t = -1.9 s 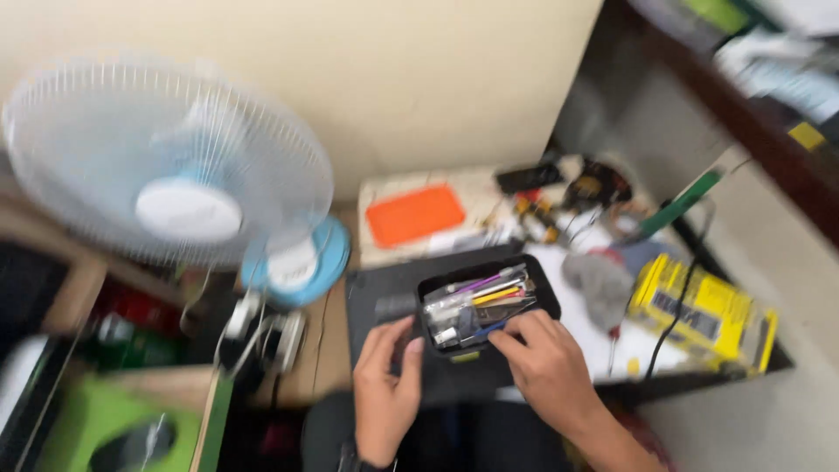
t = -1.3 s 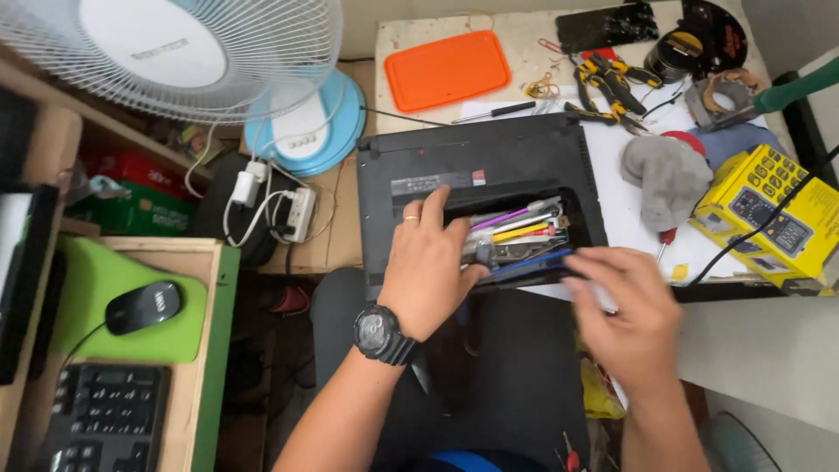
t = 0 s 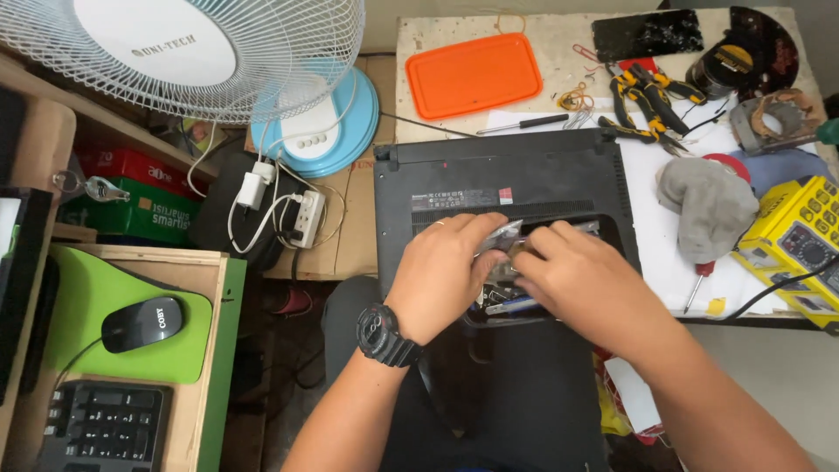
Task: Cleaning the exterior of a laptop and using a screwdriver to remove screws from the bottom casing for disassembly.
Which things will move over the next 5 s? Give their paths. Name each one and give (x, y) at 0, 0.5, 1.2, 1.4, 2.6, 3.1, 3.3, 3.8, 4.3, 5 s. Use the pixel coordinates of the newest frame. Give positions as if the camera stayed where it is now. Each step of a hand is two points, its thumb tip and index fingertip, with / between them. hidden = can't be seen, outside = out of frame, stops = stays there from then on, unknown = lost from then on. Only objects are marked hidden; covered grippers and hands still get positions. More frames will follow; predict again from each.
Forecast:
black precision screwdriver: hidden hidden hidden hidden hidden hidden hidden hidden (538, 210) (637, 175)
small clear plastic bag: (502, 237) (548, 250) (575, 245) (577, 248) (585, 250) (575, 254) (566, 250) (549, 297) (545, 345) (602, 350)
left hand: (496, 254)/(501, 220) (511, 276)/(530, 211) (507, 261)/(517, 219) (509, 259)/(508, 230) (535, 328)/(536, 284) (526, 312)/(538, 294) (521, 314)/(535, 297) (523, 322)/(536, 298) (523, 319)/(536, 303) (534, 329)/(536, 289)
right hand: (532, 279)/(521, 269) (561, 247)/(561, 244) (641, 312)/(579, 290) (647, 329)/(578, 302) (540, 297)/(542, 259) (552, 284)/(540, 242) (543, 272)/(534, 238) (521, 272)/(517, 278) (551, 203)/(543, 209) (646, 173)/(632, 165)

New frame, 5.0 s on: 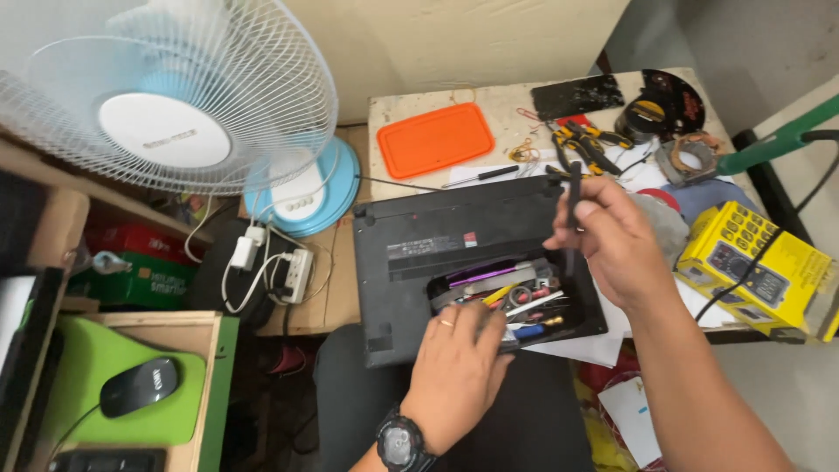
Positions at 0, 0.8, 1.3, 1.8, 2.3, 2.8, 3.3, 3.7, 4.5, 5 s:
black plastic tool container: (509, 304) (502, 298) (498, 299) (511, 300) (505, 308) (509, 305) (517, 289) (544, 172) (554, 84) (535, 82)
black precision screwdriver: (573, 210) (571, 314) (586, 309) (603, 303) (556, 352) (566, 343) (620, 355) (647, 375) (605, 335) (594, 341)
small clear plastic bag: (506, 342) (512, 318) hidden hidden hidden hidden hidden hidden hidden hidden
left hand: (506, 355)/(501, 317) (514, 329)/(526, 309) (513, 327)/(527, 308) (509, 304)/(498, 275) (530, 359)/(514, 310) (519, 358)/(520, 279) (527, 339)/(526, 243) (538, 223)/(545, 121) (557, 121)/(562, 42) (539, 110)/(551, 87)
right hand: (579, 207)/(567, 202) (556, 323)/(543, 301) (537, 303)/(517, 281) (583, 302)/(576, 287) (541, 357)/(537, 310) (557, 341)/(551, 319) (592, 341)/(598, 320) (620, 356)/(622, 330) (582, 323)/(569, 314) (571, 330)/(562, 326)

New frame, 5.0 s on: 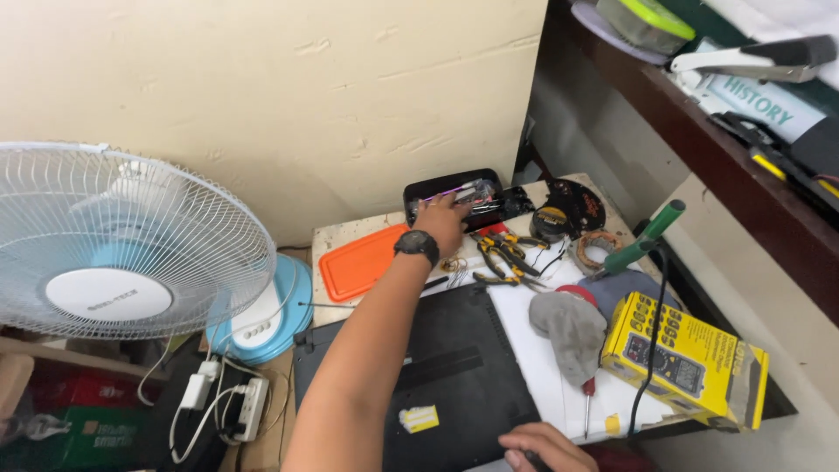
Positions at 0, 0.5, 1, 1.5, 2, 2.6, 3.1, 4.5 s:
black plastic tool container: (456, 202) (461, 213) (459, 219) stops
black precision screwdriver: (532, 459) (534, 464) (515, 450) (352, 444) (298, 469) (300, 428) (385, 466) outside
left hand: (463, 225)/(471, 204) (476, 238)/(482, 208) (356, 385)/(356, 360) outside outside/(299, 462) outside/(275, 462) outside outside
right hand: (509, 449)/(499, 445) (505, 448)/(495, 444) (523, 447)/(512, 427) (351, 453)/(359, 405) outside/(298, 426) (303, 430)/(307, 389) (385, 471)/(393, 429) outside

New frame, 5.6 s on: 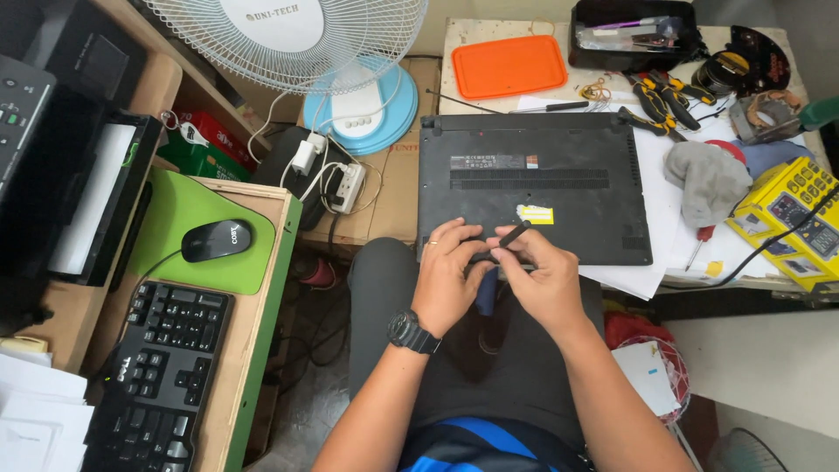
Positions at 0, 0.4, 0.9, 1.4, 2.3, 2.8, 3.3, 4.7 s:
black precision screwdriver: (509, 237) (523, 234) (541, 233) (569, 212) (542, 241) (592, 232) (660, 240) (628, 247)
left hand: (490, 262)/(487, 248) (489, 259)/(488, 253) (486, 262)/(485, 258) (499, 87)/(492, 91) (471, 258)/(494, 249) (505, 273)/(511, 246) (539, 274)/(549, 243) (599, 261)/(589, 259)
right hand: (498, 251)/(497, 230) (509, 247)/(510, 226) (525, 244)/(528, 222) (551, 220)/(557, 204) (527, 256)/(578, 203) (574, 244)/(637, 194) (634, 251)/(712, 211) (626, 241)/(620, 222)

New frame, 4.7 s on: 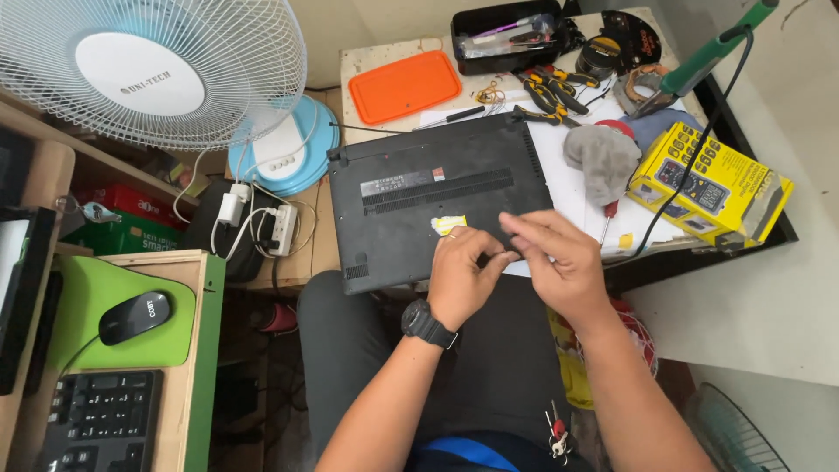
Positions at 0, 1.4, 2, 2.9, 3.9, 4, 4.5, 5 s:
black precision screwdriver: (516, 241) (534, 238) (570, 227) (619, 213) (585, 238) (584, 234) (593, 239) (580, 242)
left hand: (511, 256)/(500, 256) (504, 259)/(505, 254) (490, 223)/(485, 227) (537, 231)/(549, 201) (569, 252)/(577, 252) (569, 251)/(573, 251) (581, 255)/(574, 245) (569, 257)/(565, 245)
right hand: (515, 236)/(502, 220) (515, 248)/(521, 226) (539, 234)/(548, 214) (584, 231)/(672, 182) (578, 234)/(579, 223) (584, 233)/(575, 222) (599, 227)/(597, 210) (567, 240)/(574, 220)

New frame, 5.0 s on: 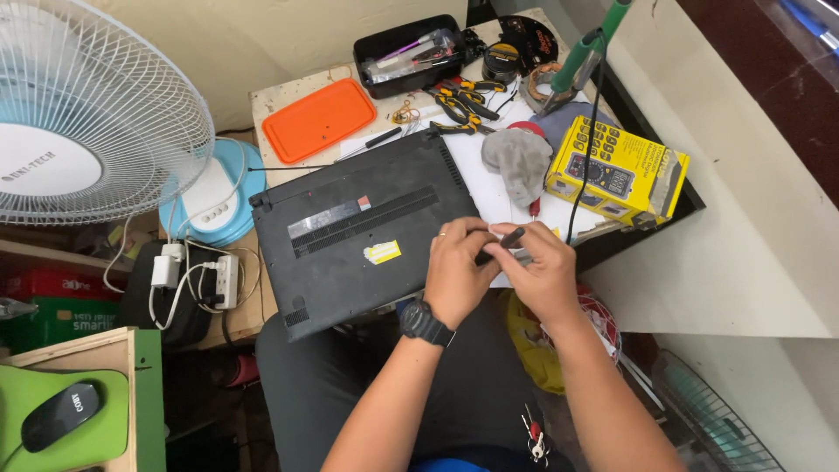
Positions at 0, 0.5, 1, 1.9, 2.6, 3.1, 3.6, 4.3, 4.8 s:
black precision screwdriver: (502, 244) (520, 231) (546, 222) (497, 207) (274, 233) (257, 244) (220, 253) (223, 255) (210, 262)
left hand: (502, 257)/(495, 246) (497, 253)/(497, 249) (494, 249)/(487, 252) (310, 142)/(311, 126) (279, 278)/(252, 260) (286, 278)/(258, 259) (256, 259)/(261, 247) (263, 256)/(266, 264) (268, 253)/(259, 262)
right hand: (490, 244)/(492, 224) (506, 244)/(505, 224) (524, 229)/(531, 208) (476, 219)/(481, 198) (273, 250)/(271, 195) (266, 255)/(246, 210) (226, 248)/(204, 245) (229, 248)/(200, 240) (212, 257)/(181, 245)

